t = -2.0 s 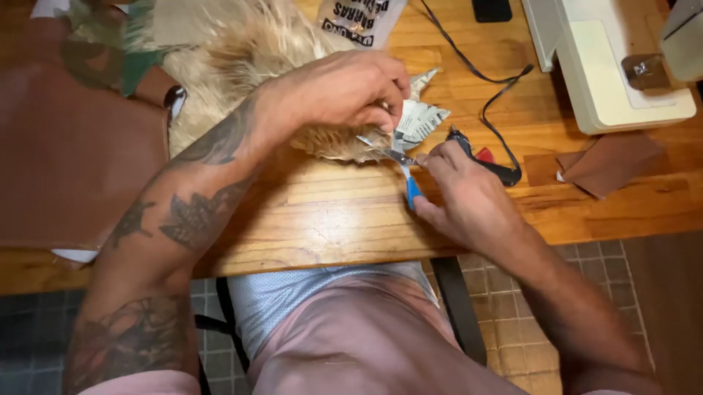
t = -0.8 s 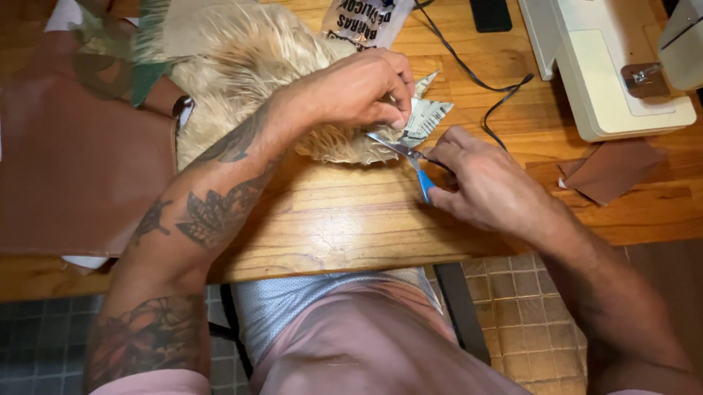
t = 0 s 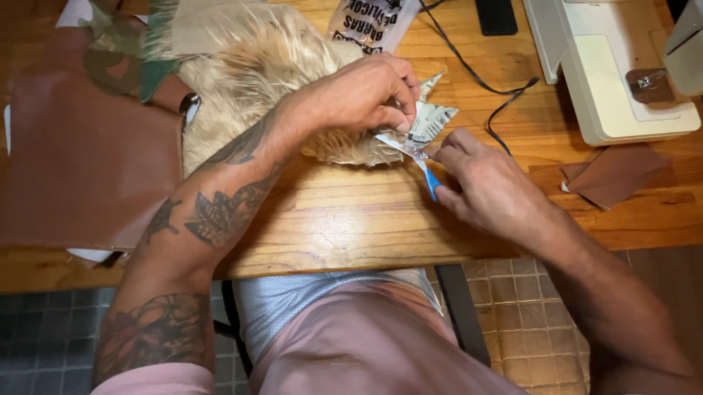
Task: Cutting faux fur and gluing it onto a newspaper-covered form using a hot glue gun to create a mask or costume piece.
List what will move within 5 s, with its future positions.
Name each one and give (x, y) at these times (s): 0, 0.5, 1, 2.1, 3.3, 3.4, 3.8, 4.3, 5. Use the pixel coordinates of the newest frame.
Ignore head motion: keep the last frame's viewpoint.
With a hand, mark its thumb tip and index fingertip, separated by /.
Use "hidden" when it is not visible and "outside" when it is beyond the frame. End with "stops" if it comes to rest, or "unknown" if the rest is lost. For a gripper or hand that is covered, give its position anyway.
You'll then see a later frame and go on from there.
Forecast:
blue-handled scissors: (418, 157) (413, 155) (413, 156) (423, 166) (425, 193) (424, 203) (427, 178) (402, 146) (377, 226)
beige faux fur piece: (264, 66) (263, 64) (260, 65) (259, 69) (261, 77) (262, 75) (264, 90) (236, 100) (270, 103)
newspaper-covered mask form: (429, 118) (430, 119) (427, 119) (427, 121) (409, 112) (398, 115) (361, 151) (340, 148) (357, 148)
left hand: (408, 132)/(407, 126) (409, 130)/(410, 125) (407, 129)/(408, 124) (405, 129)/(404, 123) (387, 134)/(381, 124) (378, 140)/(372, 129) (313, 174)/(317, 170) (304, 191)/(289, 199) (274, 59)/(264, 49)
right hand: (437, 190)/(440, 166) (432, 189)/(430, 156) (431, 192)/(431, 163) (441, 196)/(437, 169) (447, 231)/(435, 201) (445, 244)/(424, 207) (440, 227)/(422, 183) (402, 199)/(400, 146) (392, 251)/(381, 212)

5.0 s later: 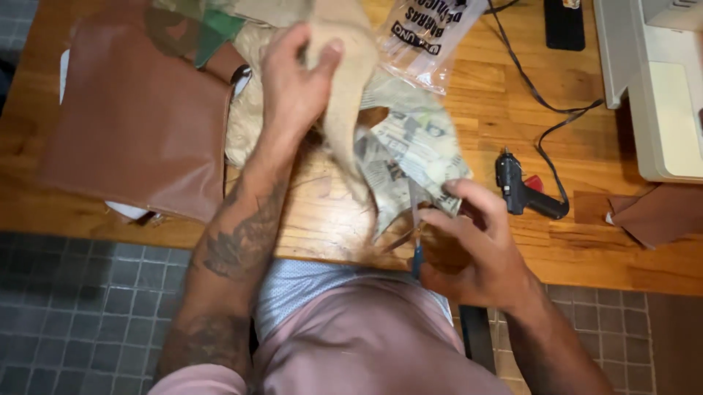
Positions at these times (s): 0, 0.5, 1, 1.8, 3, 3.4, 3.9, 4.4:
blue-handled scissors: (416, 230) (484, 194) (497, 235) (417, 291) (435, 240) (427, 234) (436, 227) (439, 227)
beige faux fur piece: (324, 88) (304, 111) (311, 115) (303, 119) (329, 110) (333, 107) (340, 110) (344, 109)
newspaper-covered mask form: (409, 148) (429, 150) (433, 161) (432, 158) (472, 162) (473, 163) (480, 161) (479, 159)
left hand: (338, 44)/(328, 32) (259, 162)/(254, 140) (381, 178)/(370, 198) (383, 184)/(373, 161) (417, 172)/(407, 174) (411, 173)/(402, 173) (446, 190)/(424, 170) (429, 197)/(416, 198)
right hand: (427, 258)/(425, 217) (459, 228)/(485, 181) (461, 280)/(494, 221) (428, 325)/(421, 287) (448, 269)/(431, 244) (433, 257)/(422, 234) (442, 256)/(436, 234) (436, 252)/(435, 231)

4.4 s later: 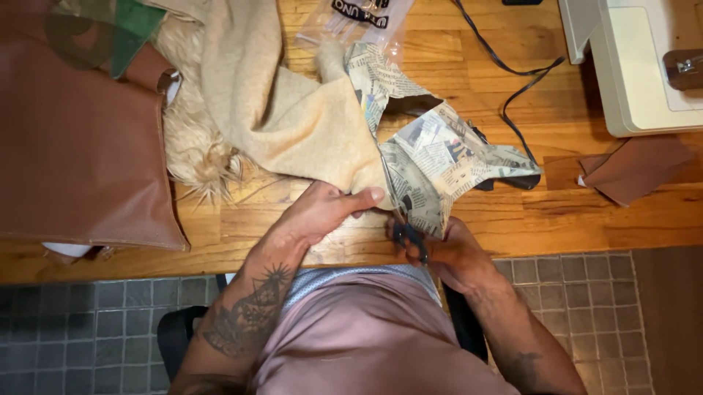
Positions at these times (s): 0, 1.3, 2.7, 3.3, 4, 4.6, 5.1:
blue-handled scissors: (402, 223) (394, 261) (398, 288) (377, 109) (415, 277) (435, 191) (449, 166)
beige faux fur piece: (280, 110) (271, 109) (271, 108) (219, 103) (301, 61) (304, 98) (302, 103)
newspaper-covered mask form: (434, 145) (418, 153) (424, 160) (342, 160) (285, 182) (291, 228) (290, 225)
left hand: (387, 192)/(374, 195) (361, 171)/(357, 143) (360, 187)/(364, 180) (316, 194)/(285, 205) (331, 96)/(342, 76) (299, 124)/(315, 102) (270, 92)/(278, 62)
right hand: (401, 250)/(399, 227) (409, 298)/(390, 261) (427, 345)/(398, 303) (404, 147)/(384, 106) (424, 300)/(407, 257) (454, 244)/(429, 198) (476, 220)/(437, 172)

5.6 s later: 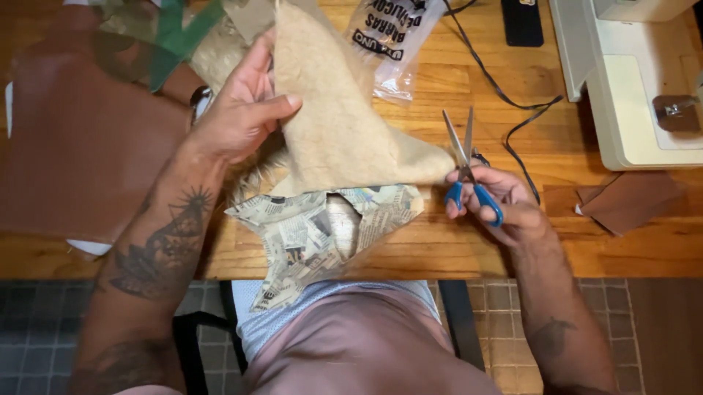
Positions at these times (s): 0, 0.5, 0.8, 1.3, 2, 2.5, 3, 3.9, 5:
blue-handled scissors: (465, 172) (461, 162) (451, 144) (424, 97) (419, 221) (388, 278) (423, 199) (490, 184) (441, 251)
beige faux fur piece: (330, 121) (318, 121) (307, 124) (306, 121) (307, 127) (304, 136) (291, 142) (322, 102) (310, 124)
newspaper-covered mask form: (313, 230) (314, 233) (320, 227) (359, 230) (364, 238) (372, 234) (381, 216) (434, 212) (463, 206)
left hand: (302, 101)/(298, 28) (286, 120)/(245, 20) (292, 202)/(283, 110) (339, 206)/(327, 188) (325, 191)/(325, 156) (326, 212)/(327, 190) (343, 230)/(344, 215) (371, 152)/(403, 158) (413, 187)/(422, 196)
right hand: (485, 214)/(460, 177) (475, 203)/(457, 166) (453, 184)/(442, 150) (410, 123)/(427, 86) (427, 254)/(425, 206) (406, 317)/(405, 281) (412, 225)/(425, 183) (496, 212)/(509, 171) (453, 295)/(448, 252)

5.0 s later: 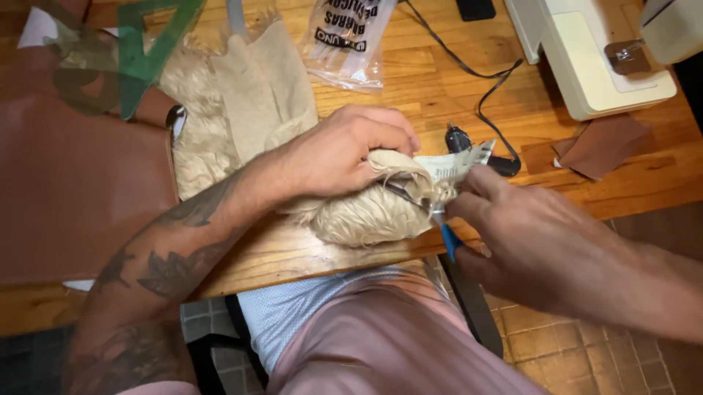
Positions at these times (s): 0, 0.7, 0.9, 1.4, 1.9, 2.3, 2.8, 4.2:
blue-handled scissors: (437, 216) (425, 176) (426, 178) (422, 172) (420, 165) (453, 215) (440, 251) (394, 147)
beige faux fur piece: (291, 115) (307, 170) (311, 172) (295, 119) (292, 118) (270, 123) (274, 147) (249, 120)
newspaper-covered mask form: (450, 167) (433, 194) (429, 201) (420, 216) (417, 213) (415, 143) (399, 175) hidden
left hand: (400, 159)/(410, 165) (415, 139)/(406, 143) (416, 141)/(406, 146) (421, 136)/(414, 135) (417, 126)/(408, 130) (374, 177)/(372, 181) (356, 246)/(365, 246) (377, 103)/(370, 98)
right hand: (456, 254)/(445, 216) (455, 199)/(458, 192) (459, 202)/(449, 200) (447, 194)/(440, 182) (475, 174)/(442, 185) (505, 245)/(461, 194) (492, 281)/(454, 247) (414, 168)/(398, 140)

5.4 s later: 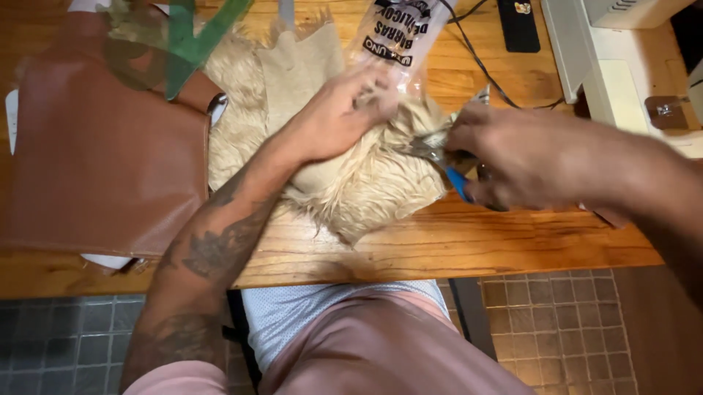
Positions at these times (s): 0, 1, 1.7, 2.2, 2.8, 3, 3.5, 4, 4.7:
blue-handled scissors: (442, 160) (494, 296) (514, 241) (508, 234) (499, 224) stops
beige faux fur piece: (319, 165) (309, 159) (302, 160) (307, 159) (304, 161) (305, 160) (306, 168) (340, 158) (303, 132)
newspaper-covered mask form: (467, 110) (445, 212) (423, 182) (428, 176) (430, 157) (429, 156) (430, 156) (454, 159) (422, 166)
left hand: (394, 101)/(396, 102) (378, 257)/(383, 240) (386, 239)/(390, 235) (383, 232)/(389, 218) (379, 210)/(391, 182) (369, 238)/(372, 201) (293, 234)/(288, 214) (320, 119)/(364, 108) (315, 234)/(341, 178)
right hand: (472, 196)/(450, 160) (520, 336)/(492, 285) (508, 259)/(515, 213) (490, 240)/(492, 242) (409, 231)/(399, 192) (389, 234)/(390, 205) (402, 211)/(394, 206) (395, 220)/(391, 203) (381, 240)/(365, 223)

